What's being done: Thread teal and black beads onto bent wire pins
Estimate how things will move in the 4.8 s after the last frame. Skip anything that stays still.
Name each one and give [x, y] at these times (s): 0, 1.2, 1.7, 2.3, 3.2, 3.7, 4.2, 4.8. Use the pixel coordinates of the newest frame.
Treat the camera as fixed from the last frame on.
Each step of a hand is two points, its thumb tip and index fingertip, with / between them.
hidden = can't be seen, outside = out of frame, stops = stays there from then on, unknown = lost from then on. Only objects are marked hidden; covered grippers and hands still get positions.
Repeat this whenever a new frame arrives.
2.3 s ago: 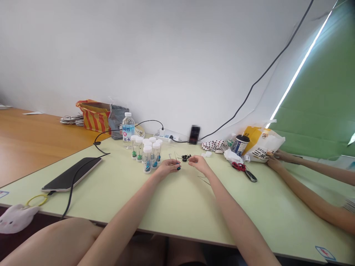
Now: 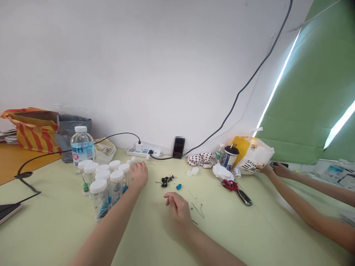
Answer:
clear plastic tube: hidden [174, 198] [166, 196] [159, 188] [171, 194] [168, 191] [163, 189] [166, 192]
teal and black bead piece: hidden [172, 200] hidden hidden [164, 200] [162, 195] [159, 195] [159, 199]
left hand: [142, 169]/[142, 165] [174, 207]/[175, 186] [172, 204]/[173, 187] [162, 194]/[162, 180] [169, 206]/[171, 193] [168, 202]/[168, 190] [166, 199]/[166, 187] [165, 204]/[164, 193]
right hand: [172, 198]/[164, 199] [191, 187]/[184, 191] [189, 188]/[183, 187] [196, 198]/[196, 197] [184, 185]/[181, 187] [179, 184]/[178, 184] [187, 172]/[183, 173] [189, 181]/[189, 180]

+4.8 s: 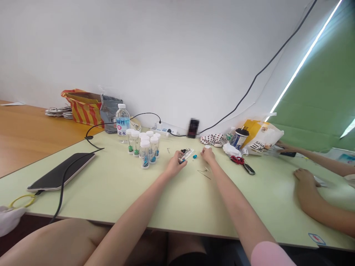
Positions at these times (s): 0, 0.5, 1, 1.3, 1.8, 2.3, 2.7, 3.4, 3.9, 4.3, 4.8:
clear plastic tube: [186, 156] [188, 161] [193, 162] [194, 164] [192, 164] [186, 149] [166, 150] [161, 149] stops
white tube cap: hidden [203, 157] [203, 160] [202, 162] [199, 162] [192, 141] [167, 140] [162, 138] stops
teal and black bead piece: [181, 160] [183, 163] [187, 165] [189, 167] [187, 167] [182, 155] [166, 155] [161, 153] stops
left hand: [187, 161]/[185, 156] [189, 165]/[189, 159] [193, 167]/[193, 159] [193, 169]/[195, 161] [193, 169]/[192, 162] [186, 156]/[182, 151] [183, 163]/[184, 166] [181, 164]/[178, 162] [179, 161]/[177, 156] [179, 158]/[175, 152] [178, 155]/[180, 153]
right hand: [202, 153]/[202, 153] [202, 160]/[201, 154] [203, 153]/[200, 158] [201, 155]/[201, 161] [196, 157]/[199, 159] [186, 145]/[189, 141] [163, 148]/[165, 140] [177, 150]/[175, 144] [180, 148]/[178, 143] [174, 142]/[172, 140] [191, 150]/[187, 147]

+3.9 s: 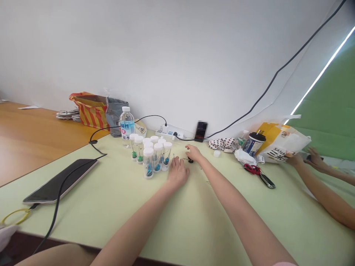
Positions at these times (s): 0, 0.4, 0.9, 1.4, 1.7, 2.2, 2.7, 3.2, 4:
black bead piece: hidden hidden hidden hidden hidden [188, 171] [189, 173] [190, 174] [193, 179]
bent wire pin: hidden hidden hidden hidden hidden hidden [213, 182] [212, 179] [195, 171]
left hand: [186, 169]/[184, 163] [186, 166]/[182, 158] [185, 162]/[187, 160] [184, 164]/[186, 158] [186, 167]/[189, 160] [191, 177]/[192, 169] [192, 179]/[191, 173] [195, 181]/[192, 176] [198, 185]/[193, 179]
right hand: [187, 153]/[185, 148] [180, 147]/[178, 145] [199, 157]/[194, 153] [190, 160]/[188, 158] [193, 165]/[191, 164] [196, 167]/[194, 166] [221, 183]/[219, 180] [214, 177]/[213, 178] [201, 169]/[198, 168]

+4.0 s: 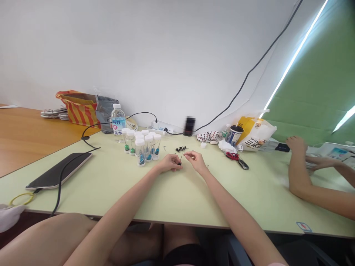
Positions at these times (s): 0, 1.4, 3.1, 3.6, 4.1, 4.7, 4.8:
bent wire pin: [181, 157] [175, 157] [174, 156] [174, 156] [174, 156] hidden hidden
left hand: [183, 168]/[180, 165] [178, 159]/[176, 161] stops
right hand: [186, 156]/[184, 156] [196, 155]/[194, 153] unknown

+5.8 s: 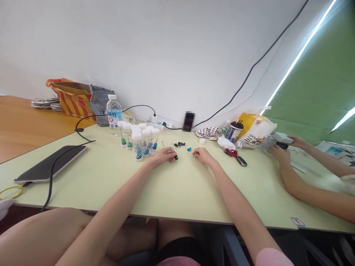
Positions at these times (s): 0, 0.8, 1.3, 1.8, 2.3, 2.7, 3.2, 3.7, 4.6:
right hand: [195, 156]/[193, 156] [191, 154]/[186, 153] [190, 154]/[185, 154] [190, 154]/[185, 154] [189, 154]/[185, 154] [189, 154]/[186, 155] [189, 154]/[186, 156] [186, 153]/[182, 154] [179, 155]/[177, 156]

